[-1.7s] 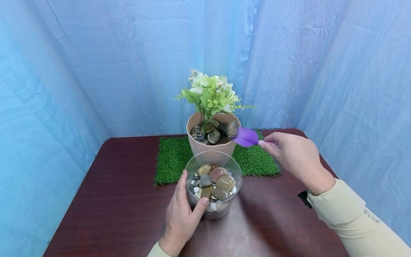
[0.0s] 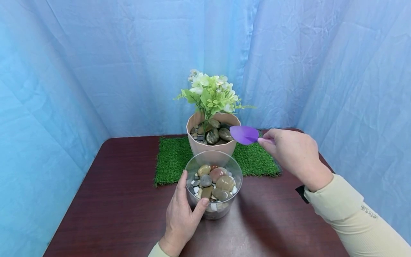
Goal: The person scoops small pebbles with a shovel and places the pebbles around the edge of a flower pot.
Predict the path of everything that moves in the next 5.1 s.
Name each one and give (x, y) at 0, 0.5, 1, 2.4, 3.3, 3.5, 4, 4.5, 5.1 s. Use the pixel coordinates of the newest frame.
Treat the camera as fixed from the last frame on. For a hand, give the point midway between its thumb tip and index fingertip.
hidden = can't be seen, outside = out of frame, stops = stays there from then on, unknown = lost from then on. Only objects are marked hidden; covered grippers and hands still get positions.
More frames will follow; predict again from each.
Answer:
purple plastic shovel: (247, 135) (248, 131) (239, 137) (229, 172) (227, 178) (227, 179) (227, 181) (226, 181) (224, 186)
right hand: (262, 142) (265, 139) (259, 146) (250, 168) (245, 170) (243, 173) (244, 171) (242, 172) (241, 175)

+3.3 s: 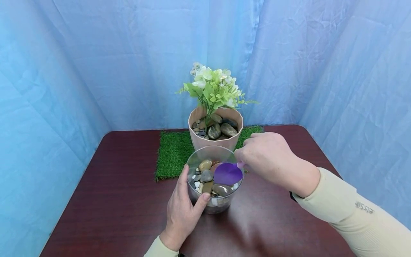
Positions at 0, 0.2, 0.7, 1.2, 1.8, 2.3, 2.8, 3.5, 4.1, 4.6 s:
purple plastic shovel: (229, 173) (229, 174) (229, 176) (228, 177) (226, 181) (220, 183) (218, 181) (220, 172) (223, 153) (229, 132)
oblong olive-gray pebble: (222, 189) (222, 189) (221, 191) (218, 192) (216, 194) (208, 192) (204, 190) (205, 178) (208, 155) (213, 132)
right hand: (247, 166) (245, 169) (246, 167) (244, 167) (243, 171) (238, 174) (236, 173) (240, 167) (244, 150) (247, 132)

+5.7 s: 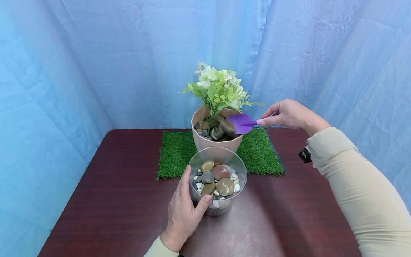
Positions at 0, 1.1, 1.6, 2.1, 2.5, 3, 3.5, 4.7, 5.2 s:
purple plastic shovel: (243, 124) (242, 125) (239, 129) (234, 141) (231, 151) (230, 157) stops
right hand: (260, 123) (263, 124) (262, 129) (258, 142) (254, 152) (250, 156) (260, 156) (254, 159) (255, 159)

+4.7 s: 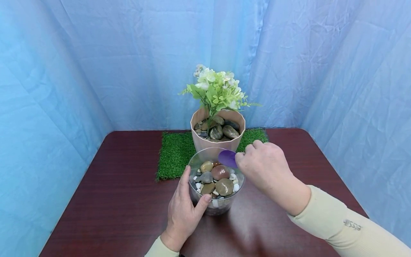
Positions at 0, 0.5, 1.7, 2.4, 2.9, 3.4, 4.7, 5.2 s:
purple plastic shovel: (229, 158) (230, 159) (232, 159) (228, 161) (232, 162) (233, 163) (225, 168) (221, 172)
reddish-brown oval pebble: (220, 172) (220, 173) (219, 173) (219, 173) (218, 173) (217, 174) (211, 176) (207, 176)
right hand: (253, 158) (253, 158) (258, 156) (249, 161) (254, 156) (252, 158) (244, 165) (236, 168)

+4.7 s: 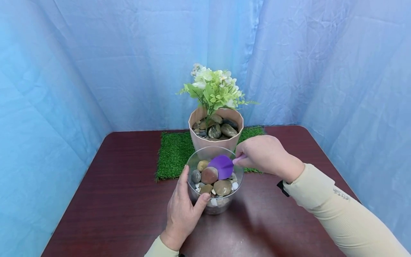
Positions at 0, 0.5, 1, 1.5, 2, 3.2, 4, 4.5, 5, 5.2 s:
purple plastic shovel: (223, 166) (219, 171) (219, 172) (218, 173) (217, 176) (215, 174) (217, 172) (220, 168) (226, 159) (230, 153)
reddish-brown oval pebble: (209, 175) (206, 175) (205, 177) (203, 181) (201, 183) (199, 176) (200, 175) (203, 170) (209, 159) (212, 153)
right hand: (242, 163) (234, 167) (232, 167) (233, 169) (232, 171) (229, 169) (233, 168) (237, 165) (245, 157) (248, 153)

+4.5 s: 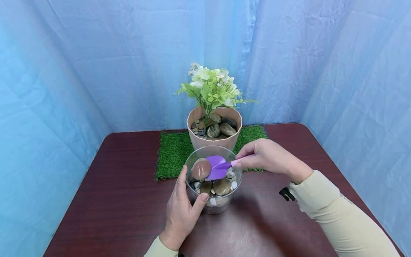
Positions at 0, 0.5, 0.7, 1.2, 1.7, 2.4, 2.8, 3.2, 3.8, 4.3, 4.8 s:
purple plastic shovel: (218, 168) (224, 158) (228, 152) (234, 139) (242, 130) (247, 128) (247, 128) (247, 127) (247, 126) (244, 125) (243, 125)
reddish-brown oval pebble: (201, 169) (207, 158) (210, 152) (216, 136) (226, 126) (231, 125) (231, 126) (231, 126) (231, 127) (225, 128) (225, 128)
right hand: (236, 164) (243, 156) (246, 152) (252, 140) (259, 132) (262, 129) (263, 129) (262, 128) stops

